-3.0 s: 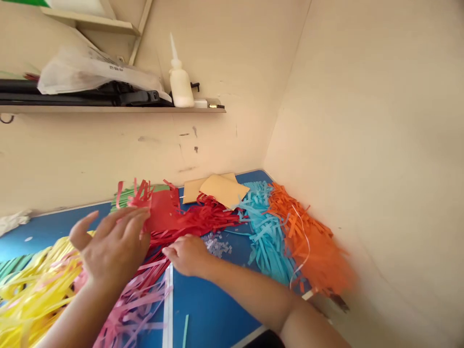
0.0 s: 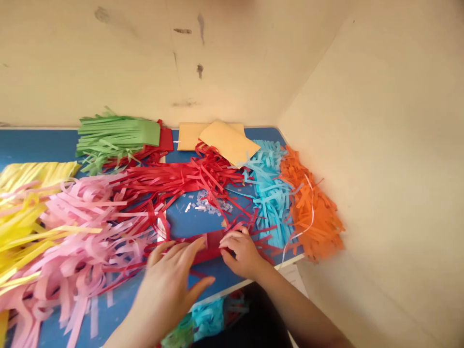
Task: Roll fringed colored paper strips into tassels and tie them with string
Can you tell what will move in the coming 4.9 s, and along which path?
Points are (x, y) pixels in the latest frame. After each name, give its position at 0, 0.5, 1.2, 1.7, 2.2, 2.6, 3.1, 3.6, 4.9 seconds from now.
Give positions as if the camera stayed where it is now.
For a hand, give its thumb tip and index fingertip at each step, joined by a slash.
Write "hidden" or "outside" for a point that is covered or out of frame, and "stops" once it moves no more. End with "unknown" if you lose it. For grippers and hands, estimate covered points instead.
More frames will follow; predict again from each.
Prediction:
red fringed paper tassel: (205, 246) (204, 245) (206, 244) (205, 242) (202, 239) stops
left hand: (193, 280)/(192, 250) (193, 240)/(185, 247) (191, 239)/(186, 237) (192, 253)/(198, 246) (193, 243)/(189, 249) (193, 236)/(182, 249) (190, 246)/(198, 242) (190, 244)/(196, 238) (190, 237)/(184, 242)
right hand: (223, 252)/(221, 254) (222, 236)/(227, 244) (224, 230)/(229, 227) (227, 246)/(215, 239) (214, 233)/(219, 237) (214, 229)/(222, 234) (209, 245)/(211, 241) (209, 245)/(213, 238) (219, 230)/(225, 232)

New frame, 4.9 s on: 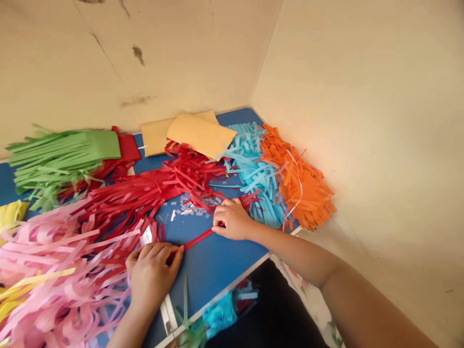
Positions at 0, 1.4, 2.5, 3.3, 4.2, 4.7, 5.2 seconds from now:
red fringed paper tassel: (197, 240) (197, 241) (196, 242) (199, 246) (201, 314) (209, 318) (176, 301)
left hand: (181, 245)/(177, 251) (182, 251)/(181, 251) (187, 251)/(189, 248) (192, 250)/(198, 246) unknown
right hand: (211, 228)/(218, 228) (208, 229)/(214, 229) (205, 236)/(209, 235) (206, 244)/(209, 242) (179, 320)/(182, 306) (187, 307)/(199, 288) (245, 219)/(241, 220)

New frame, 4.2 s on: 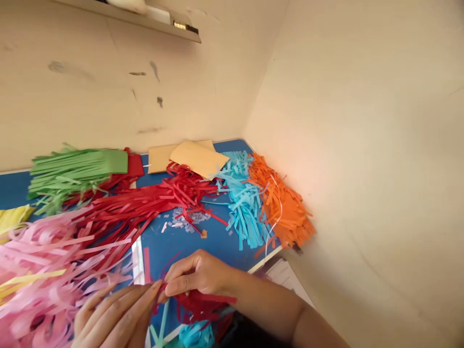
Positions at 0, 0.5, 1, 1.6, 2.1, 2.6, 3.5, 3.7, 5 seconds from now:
red fringed paper tassel: (181, 298) (189, 307) (160, 301) (171, 295) (170, 299) (173, 298) (175, 300) (175, 300) hidden
right hand: (164, 293)/(166, 294) (171, 289)/(182, 282) (232, 235)/(229, 236) (195, 271)/(194, 275) (196, 277)/(194, 284) (195, 277)/(192, 281) (194, 283)/(198, 282) (197, 275)/(193, 282) (283, 174)/(278, 178)

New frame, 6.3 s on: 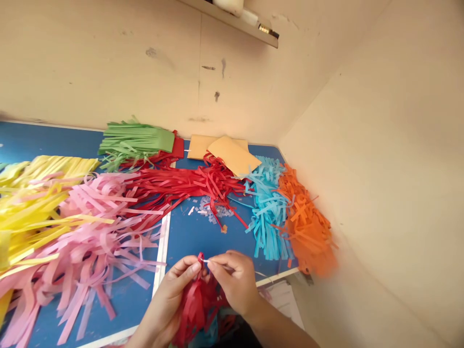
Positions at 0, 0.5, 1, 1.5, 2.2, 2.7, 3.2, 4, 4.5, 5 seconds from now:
red fringed paper tassel: (196, 300) (199, 287) (183, 302) stops
pink fringed paper sheet: hidden hidden hidden hidden hidden hidden hidden (75, 218) (130, 223) (191, 228)
white string: (236, 268) (232, 272) (273, 263) (299, 238) stops
left hand: (201, 266)/(198, 265) (209, 278)/(208, 281) (143, 262)/(146, 262) (71, 290)/(84, 274) (75, 237)/(94, 234) (101, 233)/(98, 245) (102, 228)/(102, 234) (67, 222)/(58, 226) unknown
right hand: (210, 262)/(204, 269) (219, 259)/(215, 270) (292, 214)/(292, 212) (101, 218)/(96, 216) (102, 272)/(107, 264) (112, 283)/(114, 275) (112, 265)/(117, 263) (53, 301)/(70, 256) (48, 297)/(77, 269) (236, 213)/(215, 206)

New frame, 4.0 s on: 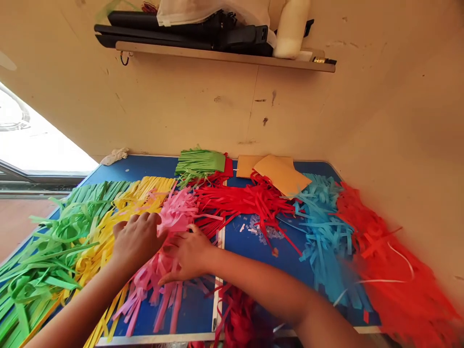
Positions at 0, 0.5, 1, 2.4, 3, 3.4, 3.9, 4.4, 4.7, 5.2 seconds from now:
pink fringed paper sheet: (168, 222) (205, 232) (255, 245) (262, 267) (259, 258) (256, 259) (256, 259) (259, 257) stops
right hand: (157, 284)/(164, 251) (157, 281)/(169, 263) (300, 237)/(276, 226) (290, 282)/(283, 280) (267, 264)/(267, 261) (265, 253)/(269, 260) (266, 253)/(271, 260) (272, 269)/(266, 264) (279, 267)/(269, 259) (271, 262)/(270, 260)

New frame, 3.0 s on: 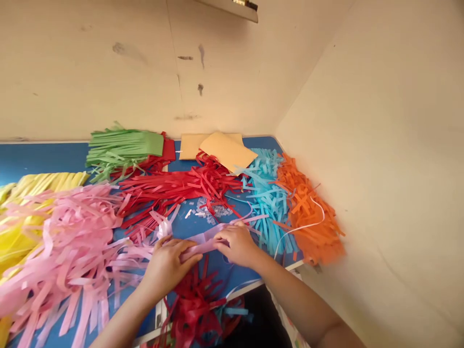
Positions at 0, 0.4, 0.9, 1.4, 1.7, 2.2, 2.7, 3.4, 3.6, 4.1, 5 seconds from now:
pink fringed paper sheet: (204, 242) (203, 243) (203, 243) (205, 240) (203, 242) (203, 239) (202, 238) (202, 234) (198, 234) (204, 235) (204, 231)
left hand: (198, 250)/(198, 250) (192, 242)/(186, 253) (193, 242)/(186, 251) (198, 255)/(198, 256) (189, 253)/(196, 249) (189, 249)/(192, 248) (190, 238)/(183, 249) (197, 240)/(195, 244) (192, 238)/(194, 241) (185, 245)/(188, 244) (198, 236)/(198, 236)
right hand: (212, 245)/(213, 242) (213, 234)/(217, 240) (215, 234)/(220, 239) (219, 248)/(212, 245) (226, 243)/(216, 239) (218, 241)/(217, 239) (217, 231)/(221, 234) (208, 234)/(210, 237) (206, 239)/(204, 233) (218, 231)/(222, 232) (213, 227)/(215, 229)

